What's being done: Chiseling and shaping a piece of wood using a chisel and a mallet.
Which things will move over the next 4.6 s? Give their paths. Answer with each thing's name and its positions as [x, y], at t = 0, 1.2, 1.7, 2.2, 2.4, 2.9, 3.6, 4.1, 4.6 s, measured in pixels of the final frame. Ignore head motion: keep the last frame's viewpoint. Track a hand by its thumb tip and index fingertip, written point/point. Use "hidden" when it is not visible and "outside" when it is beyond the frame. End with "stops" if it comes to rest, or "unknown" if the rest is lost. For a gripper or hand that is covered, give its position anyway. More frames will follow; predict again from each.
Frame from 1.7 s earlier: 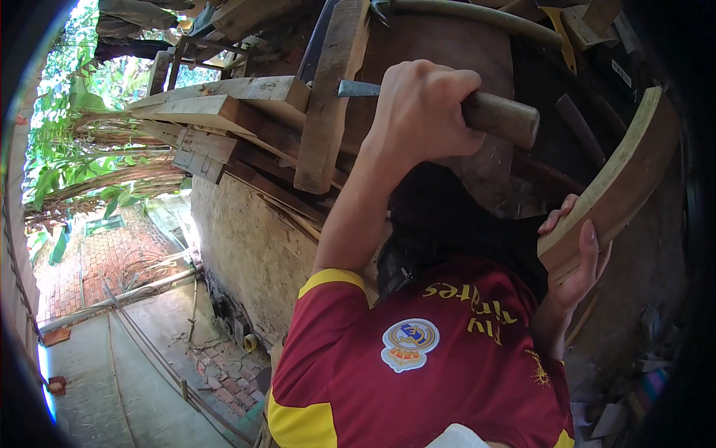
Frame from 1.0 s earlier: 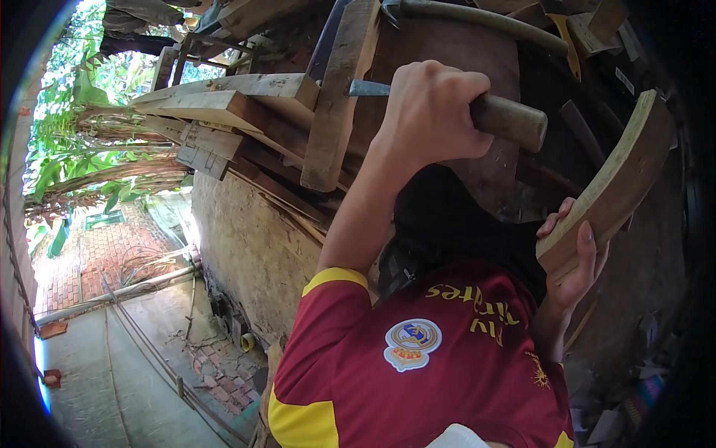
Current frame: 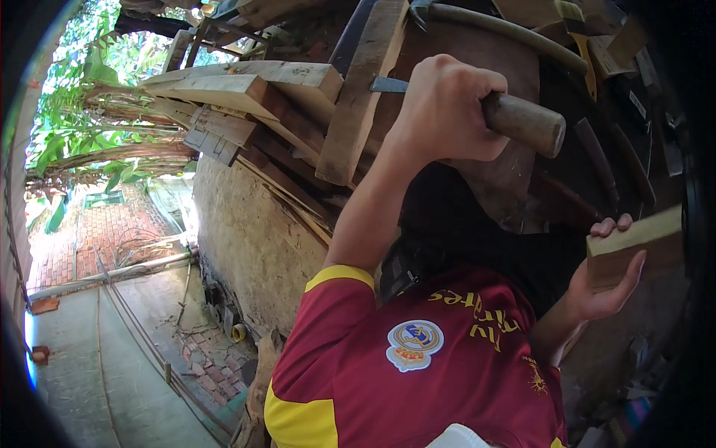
chisel with wooden handle: [494, 113] [487, 98] [487, 98] [485, 86] [484, 85] [489, 82] [501, 87] [508, 89] [502, 92]
thick wooden block (mallet): [642, 244] [639, 269] [643, 295] [649, 290] [656, 290] [601, 142] [647, 256] [636, 224] [650, 235]
left hand: [497, 121]/[487, 106] [492, 107]/[480, 89] [493, 113]/[486, 94] [493, 103]/[485, 81] [493, 99]/[483, 82] [495, 100]/[486, 85] [499, 103]/[490, 86] [503, 98]/[495, 82] [501, 107]/[491, 88]
right hand: [642, 251]/[634, 213] [594, 266]/[627, 235] [608, 287]/[644, 250] [614, 282]/[655, 246] [624, 282]/[666, 243] [542, 227]/[583, 187] [592, 257]/[620, 200] [574, 282]/[604, 196] [616, 213]/[669, 234]

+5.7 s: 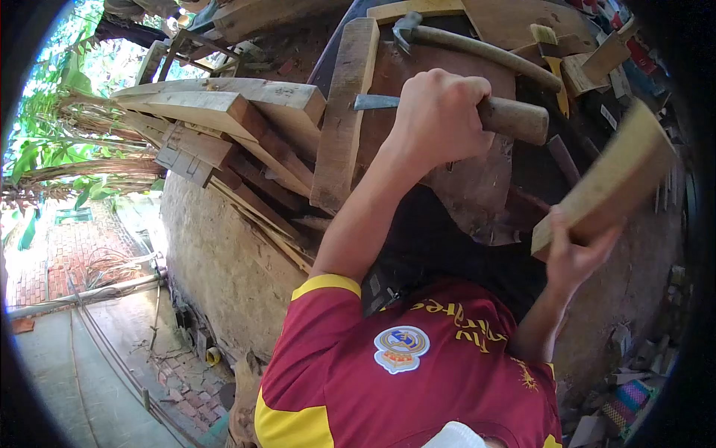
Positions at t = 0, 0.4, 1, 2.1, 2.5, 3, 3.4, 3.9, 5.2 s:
thick wooden block (mallet): [610, 186] [624, 203] [561, 167] [568, 168] [555, 167] [580, 174] [577, 182] [569, 191] [586, 204]
left hand: [479, 124]/[475, 106] [479, 120]/[475, 104] [480, 118]/[474, 105] [480, 115]/[475, 104] [481, 114]/[476, 103] [477, 107]/[471, 100] [478, 109]/[471, 100] [480, 116]/[472, 102] [481, 114]/[477, 99]
right hand: [564, 206]/[613, 198] [582, 203]/[623, 205] [536, 208]/[581, 181] [546, 206]/[596, 189] [530, 202]/[581, 176] [546, 207]/[601, 183] [550, 209]/[597, 183] [538, 227]/[580, 187] [550, 230]/[596, 207]

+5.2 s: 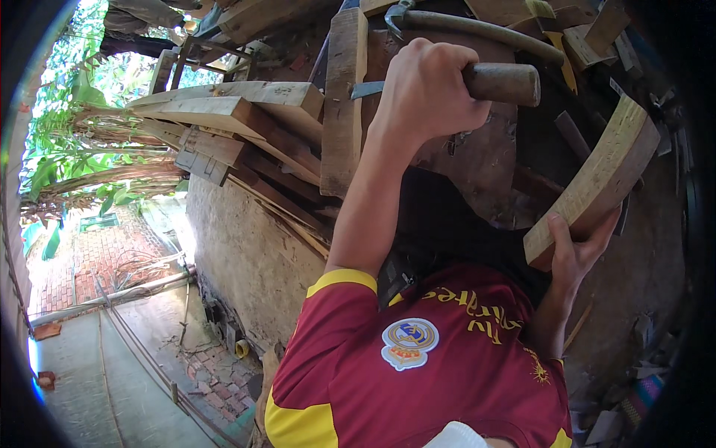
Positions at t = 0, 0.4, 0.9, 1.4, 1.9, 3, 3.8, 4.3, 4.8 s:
thick wooden block (mallet): [600, 184] [616, 189] [623, 189] [623, 193] [628, 202] [621, 186] [622, 190] [625, 197] [563, 125]
left hand: [476, 94]/[470, 78] [481, 92]/[470, 77] [479, 90]/[471, 79] [476, 91]/[468, 79] [479, 86]/[470, 75] [479, 76]/[466, 66] [478, 86]/[471, 74] stops
right hand: [562, 213]/[611, 187] [579, 211]/[627, 192] [582, 211]/[635, 196] [587, 190]/[633, 194] [602, 194]/[650, 193] [588, 198]/[640, 187] [588, 200]/[642, 190] [594, 202]/[648, 196] [542, 183]/[605, 165]

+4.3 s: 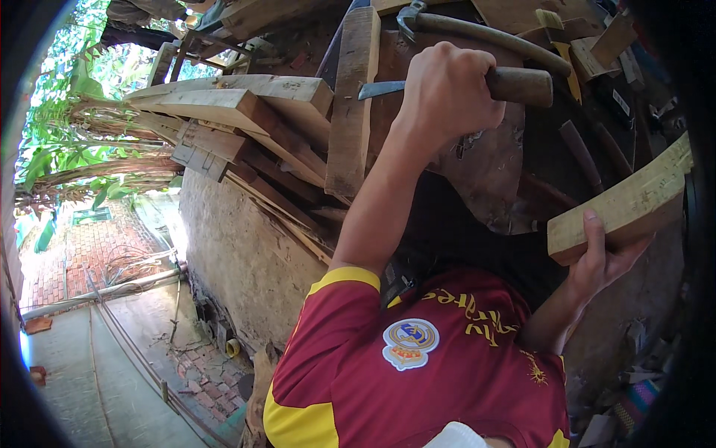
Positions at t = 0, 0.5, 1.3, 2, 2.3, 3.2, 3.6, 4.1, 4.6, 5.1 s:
chisel with wooden handle: [492, 84] [491, 86] [489, 94] [480, 266] [442, 264] [538, 307] [595, 257] stops
thick wooden block (mallet): [626, 206] [569, 135] [619, 180] [567, 147] [526, 113] [543, 106] stops
rough wooden beam workpiece: [352, 99] [352, 99] [352, 99] [352, 99] [352, 99] [352, 99] [354, 97] [370, 104] [434, 140] [457, 133]
left hand: [492, 89]/[486, 77] [488, 93]/[481, 79] [485, 104]/[480, 84] [471, 268]/[479, 250] [442, 275]/[445, 255] [553, 311]/[564, 283] [368, 162]/[330, 147] [382, 160]/[376, 160] [470, 203]/[461, 197] [494, 189]/[491, 201]
right hand: [597, 209]/[648, 205] [547, 190]/[608, 175] [583, 196]/[636, 183] [561, 199]/[594, 146] [555, 160]/[544, 97] [523, 272]/[531, 239] [568, 242]/[582, 220] [574, 249]/[590, 227] stops

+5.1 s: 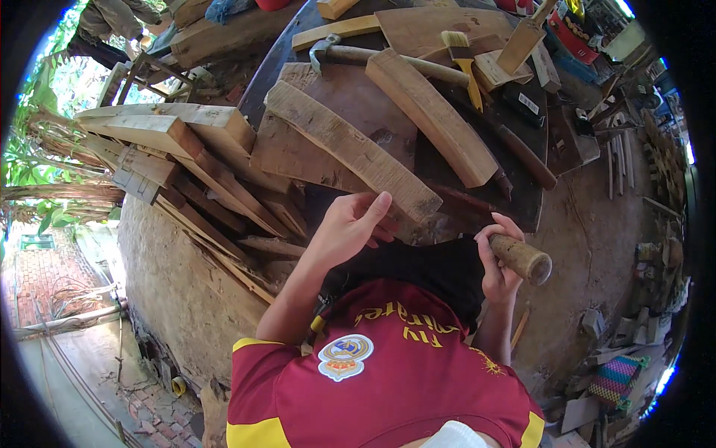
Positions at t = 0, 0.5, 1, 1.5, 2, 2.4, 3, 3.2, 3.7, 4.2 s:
chisel with wooden handle: [507, 250] [508, 251] [508, 250] [509, 254] [517, 252] [531, 250] [590, 268] [596, 273] [587, 261] [533, 256]
left hand: [388, 194]/[391, 209] [384, 199]/[374, 194] [379, 198]/[381, 194] [373, 197]/[371, 192] [406, 187]/[411, 142] [398, 173]/[387, 133] [396, 176]/[386, 136] [389, 177]/[383, 136] [358, 217]/[358, 225] [268, 174]/[264, 169]
right hand: [484, 239]/[493, 219] [485, 240]/[496, 219] [485, 239]/[495, 219] [486, 240]/[499, 216] [494, 239]/[501, 223] [507, 237]/[524, 217] [576, 249]/[588, 244] [584, 254]/[594, 252] [573, 242]/[585, 242] [506, 241]/[512, 248]

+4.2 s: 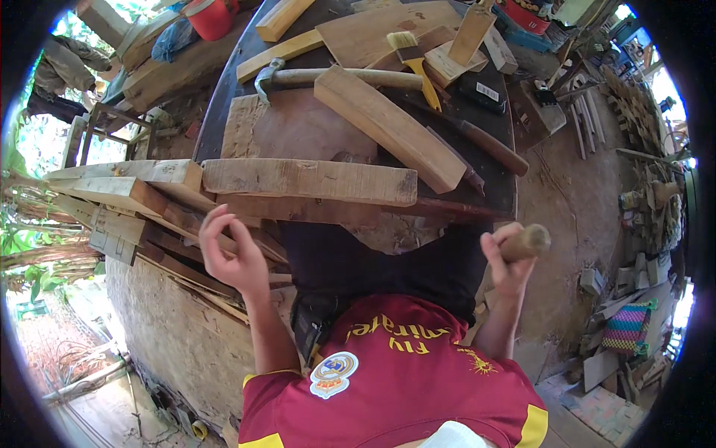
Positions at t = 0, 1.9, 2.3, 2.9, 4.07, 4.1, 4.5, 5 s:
chisel with wooden handle: [517, 246] [505, 249] [528, 273] [562, 286] [514, 220] [499, 214] [426, 210] [417, 208]
right hand: [487, 237]/[494, 242] [482, 249]/[489, 225] [507, 265]/[515, 240] [549, 267]/[554, 248] [490, 219]/[493, 218] [475, 217]/[479, 214] [400, 224]/[409, 186] [390, 223]/[415, 163]

